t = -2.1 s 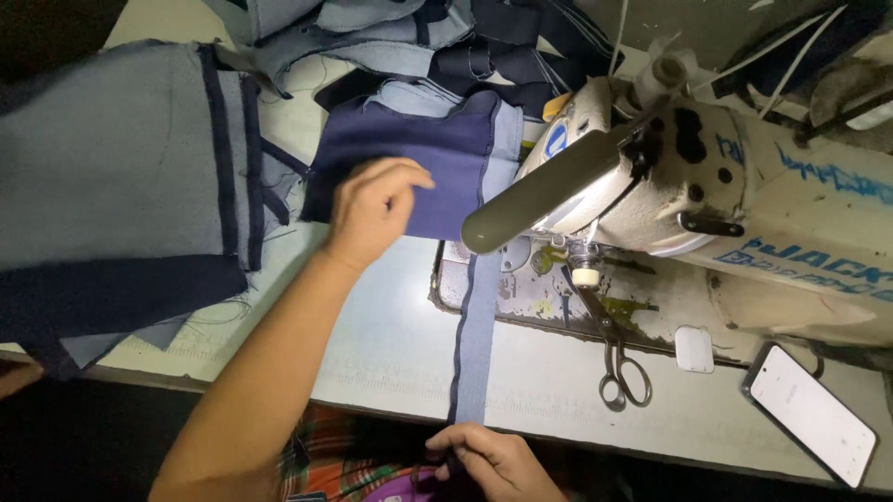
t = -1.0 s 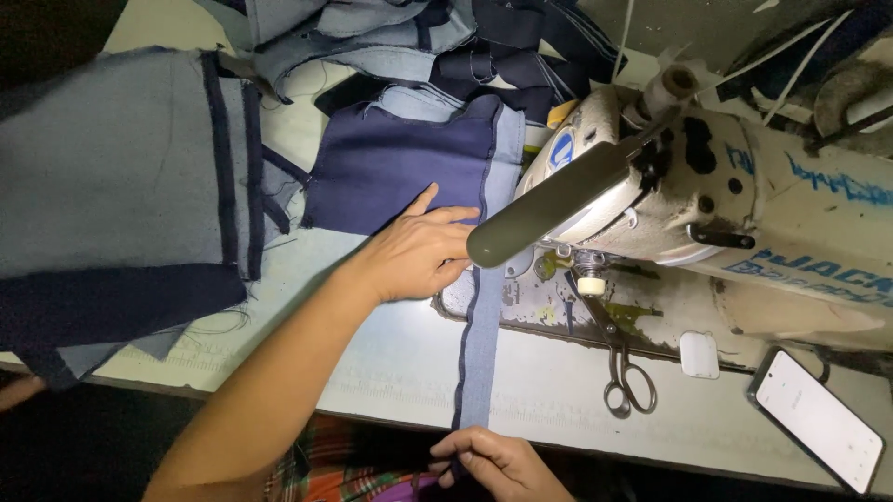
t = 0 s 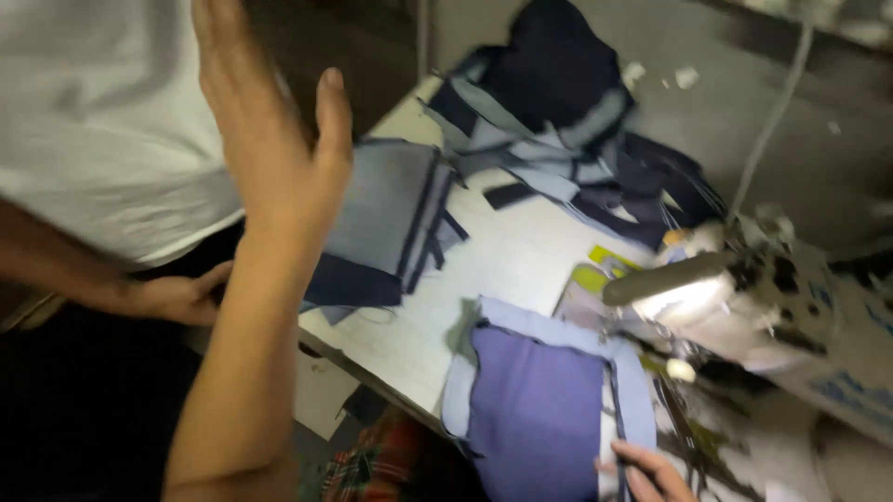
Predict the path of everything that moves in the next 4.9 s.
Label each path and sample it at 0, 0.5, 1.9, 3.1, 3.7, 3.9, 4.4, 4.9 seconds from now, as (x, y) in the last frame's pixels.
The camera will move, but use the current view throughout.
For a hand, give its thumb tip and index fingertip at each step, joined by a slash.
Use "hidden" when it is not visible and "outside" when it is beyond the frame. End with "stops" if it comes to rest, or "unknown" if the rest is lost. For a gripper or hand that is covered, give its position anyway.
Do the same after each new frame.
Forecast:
navy fabric panel with light blue border: (537, 411) (526, 390) (518, 377) (542, 316) (550, 302) (558, 283) (568, 258) (572, 241)
long light blue fabric strip: (643, 408) (711, 410) (561, 430) (564, 426) (561, 429) (563, 426) (566, 421) (567, 412)
left hand: (352, 94)/(280, 24) (540, 411)/(559, 349) (574, 357)/(591, 344) (574, 377)/(603, 352) (551, 386)/(574, 397) (564, 383)/(590, 383) (563, 347)/(586, 364) (565, 316)/(594, 326)

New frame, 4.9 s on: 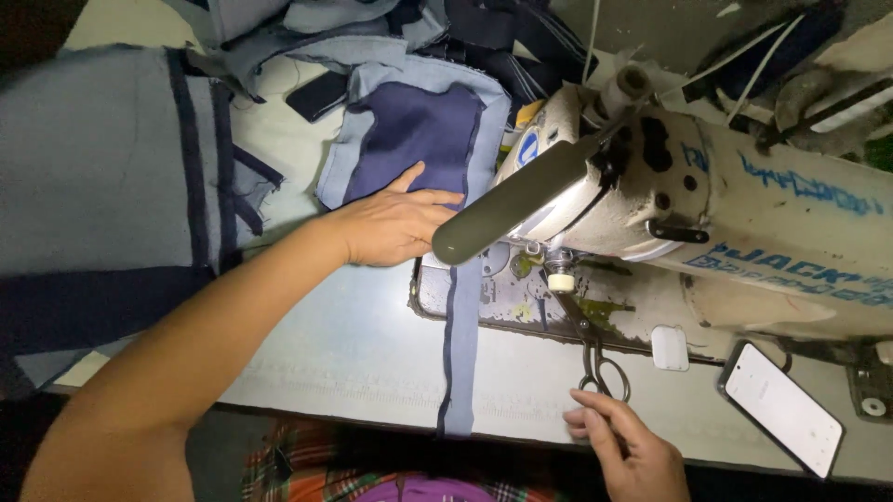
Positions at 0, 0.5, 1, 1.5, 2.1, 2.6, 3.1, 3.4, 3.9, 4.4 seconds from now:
long light blue fabric strip: (460, 349) (460, 349) (460, 349) (456, 337) (563, 356) (615, 397) (659, 368) (654, 367) (648, 355) (633, 358)
navy fabric panel with grey-blue back: (91, 165) (91, 165) (91, 165) (91, 165) (67, 165) (318, 346) (354, 368) (352, 411) (369, 373) (366, 361)
left hand: (433, 242)/(468, 242) (410, 215)/(433, 218) (406, 222)/(413, 213) (164, 309)/(162, 248) (142, 260)/(133, 260) (172, 322)/(189, 251) (413, 373)/(428, 360) (410, 408)/(431, 365) (449, 382)/(470, 326) (442, 341)/(460, 318)
right hand: (586, 415)/(570, 398) (593, 416)/(585, 393) (624, 399)/(610, 380) (434, 406)/(465, 364) (619, 434)/(607, 404) (701, 501)/(676, 442) (752, 447)/(744, 397) (737, 444)/(734, 398) (723, 434)/(733, 392) (730, 437)/(730, 390)

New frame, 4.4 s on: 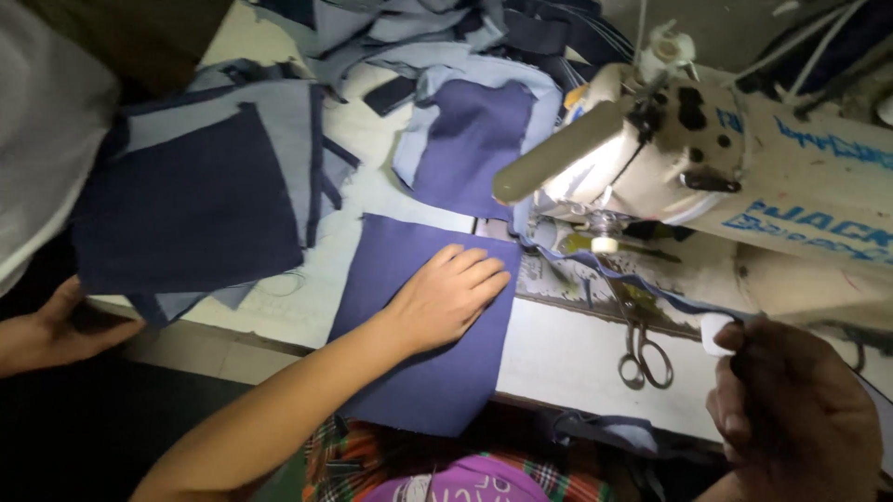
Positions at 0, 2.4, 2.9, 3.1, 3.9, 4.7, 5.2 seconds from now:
long light blue fabric strip: (663, 300) (505, 341) (506, 340) (507, 325) (506, 332) (504, 322) (498, 330)
navy fabric panel with grey-blue back: (419, 328) (433, 305) (438, 292) (437, 284) (443, 251) (446, 221) (449, 217)
left hand: (489, 297)/(506, 276) (483, 263)/(518, 239) (514, 259)/(524, 243) (506, 250)/(518, 239) (502, 269)/(521, 250) (496, 260)/(515, 249) (485, 297)/(505, 300)
right hand: (755, 366)/(755, 323) (473, 482)/(448, 470) (481, 477)/(457, 450) (471, 464)/(455, 440) (489, 446)/(466, 440) (488, 437)/(461, 428) (485, 434)/(458, 426)

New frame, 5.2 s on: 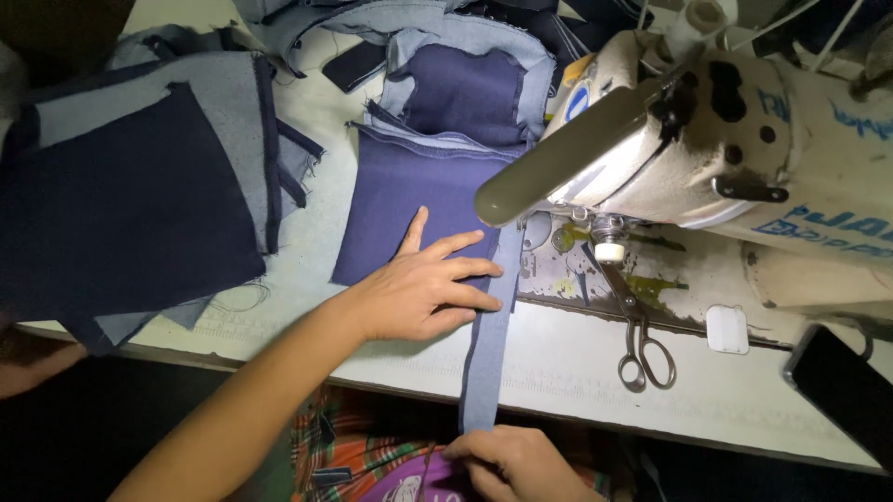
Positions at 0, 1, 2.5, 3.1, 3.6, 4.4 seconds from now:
navy fabric panel with light blue border: (465, 91) (465, 91) (465, 91) (424, 162) (339, 166) (411, 172)
long light blue fabric strip: (487, 349) (510, 326) (507, 311) (637, 274) (557, 224) (542, 309)
navy fabric panel with grey-blue back: (426, 220) (439, 174) (446, 153) (449, 333) (447, 329) (431, 309)
left hand: (471, 311)/(494, 313) (483, 246)/(505, 239) (432, 157)/(456, 129) (453, 310)/(459, 295) (348, 215)/(373, 229) (490, 205)/(486, 188)
right hand: (475, 463)/(445, 455) (503, 438)/(482, 424) (525, 352)/(516, 342) (692, 319)/(680, 288) (660, 253)/(636, 265) (576, 409)/(566, 352)

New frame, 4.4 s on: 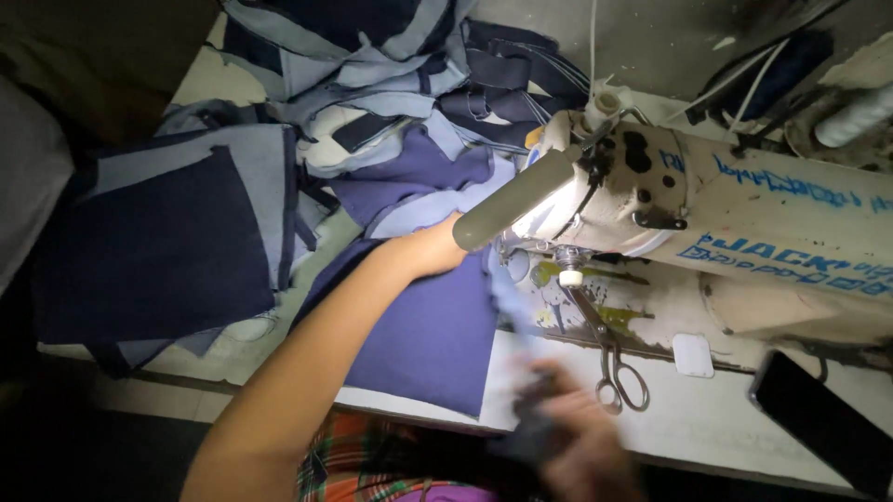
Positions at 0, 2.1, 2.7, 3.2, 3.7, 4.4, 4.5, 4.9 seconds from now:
long light blue fabric strip: (519, 335) (477, 339) (477, 339) (477, 339) (494, 333) (491, 329) (492, 324) (495, 332)
navy fabric panel with grey-blue back: (419, 335) (386, 361) (435, 323) (462, 297) (466, 310) (454, 313) (456, 312) (418, 309)
left hand: (469, 241)/(466, 229) (471, 307)/(479, 293) (494, 304)/(507, 281) (493, 295)/(509, 276) (498, 295)/(513, 277) (489, 270)/(500, 248) (487, 271)/(499, 247) (453, 271)/(481, 238)
right hand: (546, 415)/(536, 366) (753, 267)/(775, 222) (703, 411)/(696, 395) (695, 380)/(711, 362) (537, 382)/(536, 373) (484, 404)/(519, 357) (488, 402)/(513, 359) (513, 386)/(527, 367)

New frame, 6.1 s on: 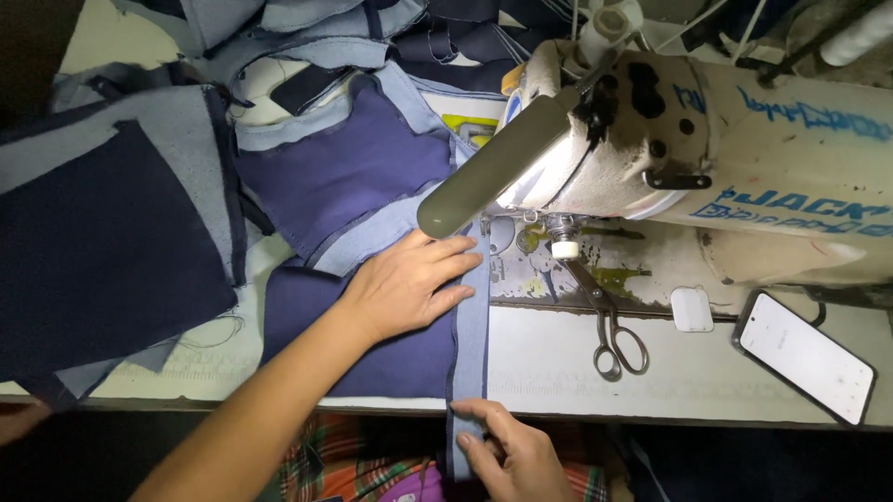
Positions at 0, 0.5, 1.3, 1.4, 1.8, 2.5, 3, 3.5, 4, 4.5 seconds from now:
navy fabric panel with light blue border: (349, 170) (349, 170) (349, 170) (349, 170) (349, 170) (349, 170) (389, 97) (385, 111) (283, 346) (302, 352)
long light blue fabric strip: (472, 349) (470, 351) (468, 355) (471, 353) (474, 351) (474, 332) (477, 331) (490, 335) (637, 262) (503, 346)
navy fabric panel with grey-blue back: (366, 332) (364, 300) (373, 268) (373, 266) (373, 233) (383, 180) (395, 178) (393, 206) (430, 348) (430, 335)
left hand: (472, 289)/(477, 259) (465, 309)/(468, 295) (448, 290)/(470, 286) (452, 312)/(472, 303) (452, 293)/(483, 277) (406, 166)/(422, 149) (395, 157)/(399, 126) (342, 174)/(364, 149) (446, 271)/(441, 266) (442, 217)/(437, 221)
right hand: (464, 439)/(454, 408) (464, 438)/(455, 409) (461, 435)/(449, 400) (467, 432)/(455, 398) (474, 421)/(462, 390) (475, 392)/(465, 356) (477, 388)/(469, 352) (507, 404)/(485, 377) (725, 282)/(674, 262) (536, 430)/(511, 400)

